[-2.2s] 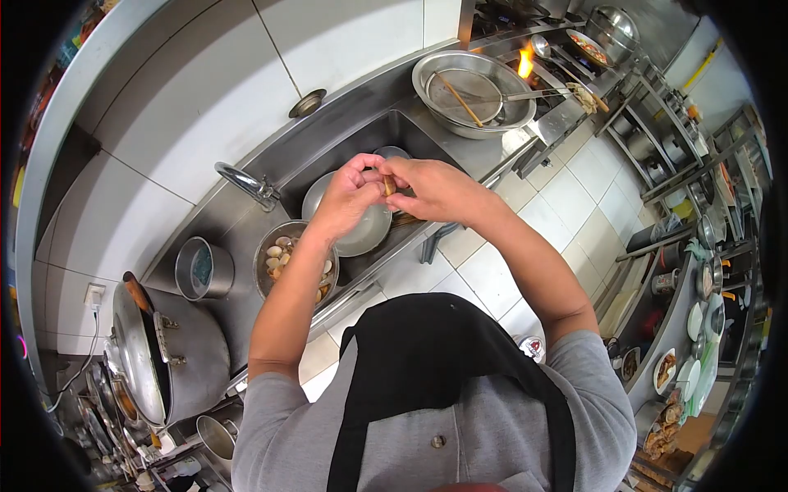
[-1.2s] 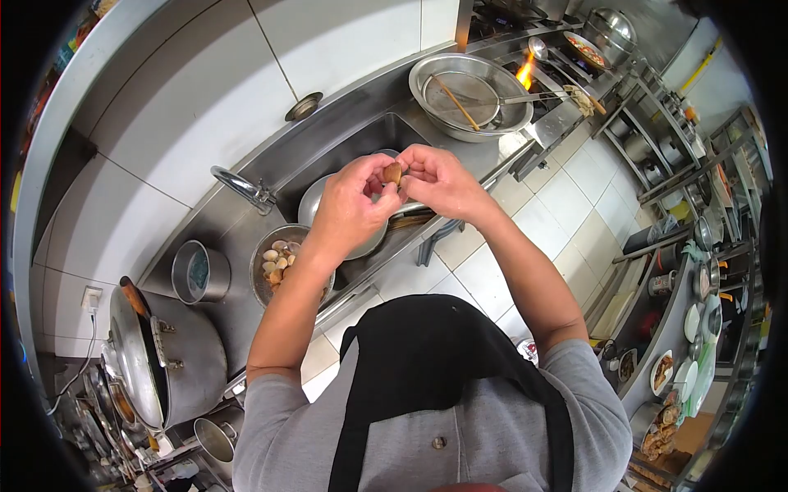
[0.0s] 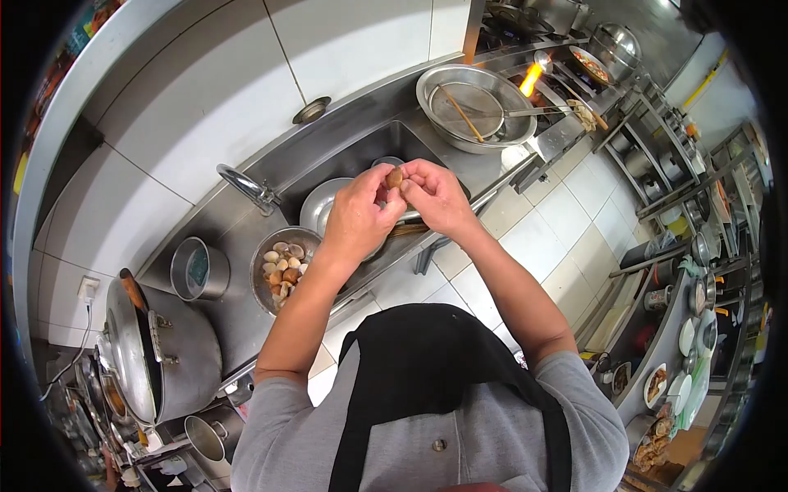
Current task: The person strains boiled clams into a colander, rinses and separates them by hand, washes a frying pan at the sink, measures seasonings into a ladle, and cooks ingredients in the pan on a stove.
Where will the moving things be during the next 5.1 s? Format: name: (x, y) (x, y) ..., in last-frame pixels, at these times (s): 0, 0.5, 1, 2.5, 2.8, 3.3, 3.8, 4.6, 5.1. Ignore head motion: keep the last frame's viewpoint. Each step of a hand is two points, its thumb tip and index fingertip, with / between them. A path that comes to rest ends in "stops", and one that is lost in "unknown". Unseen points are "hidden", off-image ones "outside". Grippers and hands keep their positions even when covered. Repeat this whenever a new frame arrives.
stainless steel mixing bowl: (292, 269) (292, 269) (292, 269) (279, 279) stops
left hand: (398, 191)/(393, 171) (396, 192)/(393, 172) (390, 192)/(385, 176) (274, 267)/(270, 263) (287, 276)/(282, 268) (298, 282)/(295, 277) (290, 290)/(279, 270) (294, 294)/(293, 287) (305, 299)/(301, 287)
right hand: (402, 183)/(393, 179) (402, 181)/(394, 178) (388, 183)/(387, 183) (330, 252)/(330, 243) (329, 260)/(328, 250) (326, 265)/(324, 254) (328, 262)/(328, 242) (325, 269)/(326, 249) (326, 269)/(326, 250)

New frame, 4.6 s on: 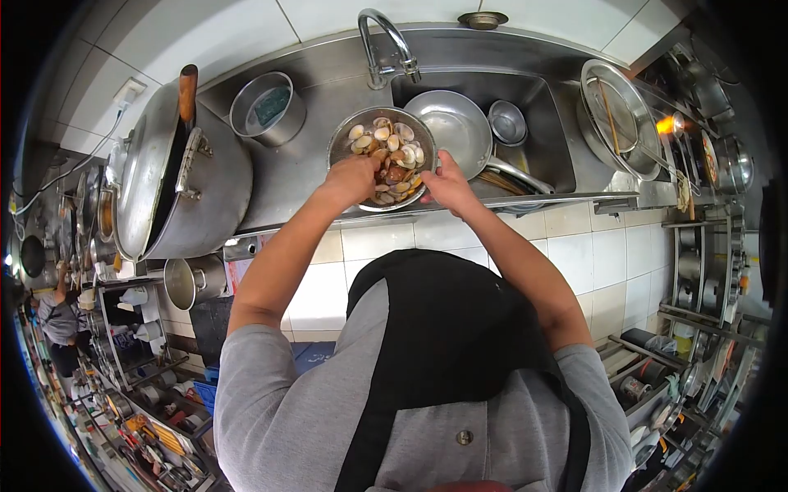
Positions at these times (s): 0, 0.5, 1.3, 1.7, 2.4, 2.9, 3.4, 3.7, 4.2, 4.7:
stainless steel mixing bowl: (382, 159) (382, 159) (467, 166) (572, 252) (661, 384) (633, 474) outside outside outside outside
pile of boiled clams: (389, 161) (390, 160) (463, 166) (554, 240) (645, 366) (623, 472) outside (601, 484) stops
left hand: (372, 181)/(373, 172) (380, 192)/(381, 177) (384, 99)/(382, 90) (404, 62)/(421, 59) (602, 311)/(596, 309) (617, 301)/(613, 298) (617, 292)/(612, 289) (624, 310)/(620, 308) (599, 291)/(596, 287) (612, 309)/(610, 305)
right hand: (422, 173)/(430, 154) (423, 174)/(429, 155) (504, 187)/(499, 170) (575, 281)/(578, 267) (644, 398)/(647, 393) (622, 488)/(618, 490) outside outside outside outside

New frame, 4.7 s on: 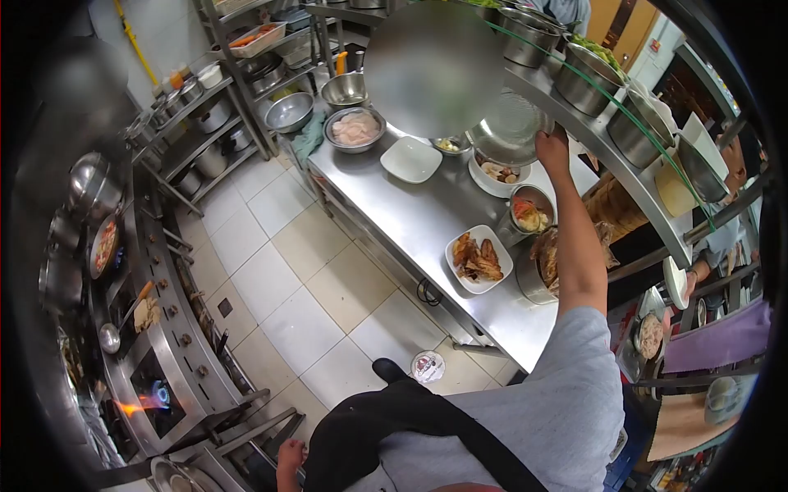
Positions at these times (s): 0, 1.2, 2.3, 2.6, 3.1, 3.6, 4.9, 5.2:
stainless steel mixing bowl: (507, 129) (300, 114) hidden hidden hidden hidden hidden hidden
left hand: (303, 439)/(302, 443) (300, 448)/(304, 447) outside outside outside outside outside outside
right hand: (543, 133)/(552, 112) (317, 126)/(327, 123) outside outside outside unknown

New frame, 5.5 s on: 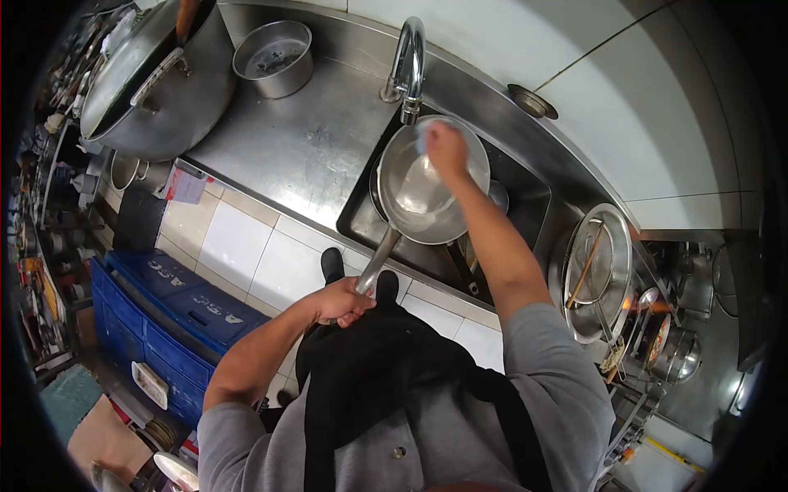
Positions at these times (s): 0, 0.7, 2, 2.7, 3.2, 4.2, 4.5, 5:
silver frying pan: (432, 180) (417, 177) (344, 190) (377, 172) (397, 184) (381, 173) (390, 176) (385, 165)
blue-green scouring sponge: (427, 135) (445, 188) (282, 54) stops
left hand: (377, 306)/(366, 297) (369, 304)/(359, 296) (357, 286)/(346, 285) (357, 281)/(350, 279) (337, 293)/(335, 288) (349, 294)/(339, 286) (350, 293)/(344, 286) (354, 288)/(348, 281)
right hand: (428, 133)/(430, 132) (442, 194)/(443, 194) (346, 60)/(347, 63) (399, 102)/(409, 94) (403, 171)/(408, 158) (445, 183)/(447, 181) (438, 161)/(440, 158) (403, 169)/(410, 157)

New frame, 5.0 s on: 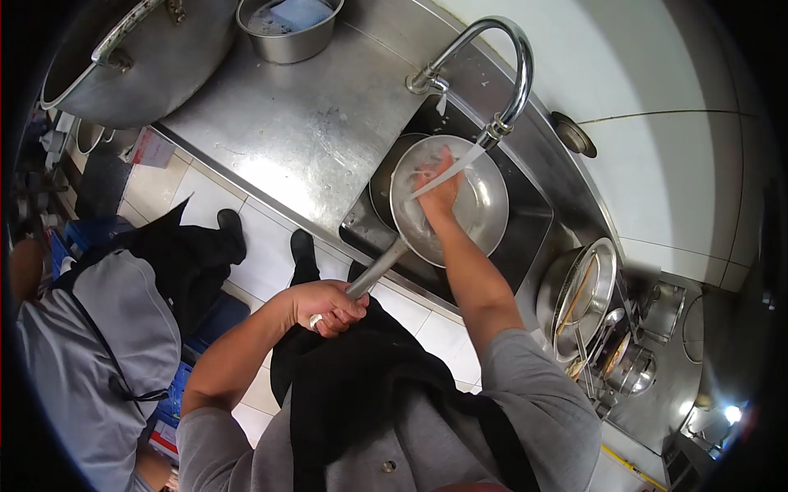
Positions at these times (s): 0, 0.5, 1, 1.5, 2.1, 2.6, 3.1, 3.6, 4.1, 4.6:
silver frying pan: (449, 200) (444, 191) (440, 184) (438, 182) (440, 187) (436, 180) (440, 187) (440, 185) (454, 204) (458, 228)
left hand: (364, 314)/(356, 304) (367, 311)/(359, 300) (374, 306)/(362, 298) (373, 307)/(365, 298) (368, 306)/(359, 298) (378, 307)/(366, 299) (371, 302)/(365, 298) (358, 294)/(354, 285) (372, 318)/(362, 309) (362, 312)/(362, 297)
right hand: (415, 171)/(425, 158) (427, 174)/(430, 168) (434, 227)/(436, 213) (457, 207)/(459, 196) (403, 175)/(416, 149) (444, 220)/(453, 201) (438, 138)/(427, 150) (482, 131)/(473, 131) (486, 129)/(482, 129) (468, 105)/(458, 103)

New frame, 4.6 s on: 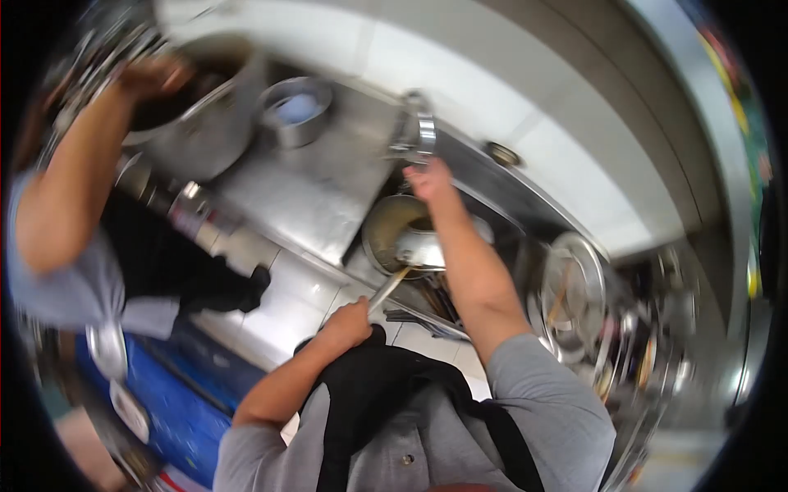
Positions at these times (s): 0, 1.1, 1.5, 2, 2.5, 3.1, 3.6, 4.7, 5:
silver frying pan: (428, 245) (458, 251) (490, 285) (491, 287) (459, 276) (378, 354) (319, 354) (293, 323) (300, 321)
steel ladle with wooden handle: hidden (631, 373) (632, 365) (639, 367) (649, 420) (512, 349) (470, 225) (439, 322) (445, 324)
left hand: (363, 322)/(362, 311) (400, 337)/(397, 336) (445, 359)/(445, 364) (446, 369)/(446, 374) (408, 384)/(399, 386) (333, 465)/(325, 461) (310, 457)/(307, 457) (297, 421)/(294, 432) (295, 413)/(301, 429)
right hand: (421, 157)/(414, 158) (573, 423)/(574, 424) (606, 397)/(607, 397) (610, 392)/(607, 393) (606, 433)/(606, 432) (512, 408)/(510, 401) (497, 297)/(503, 285) (457, 362)/(452, 354) (458, 362)/(453, 355)

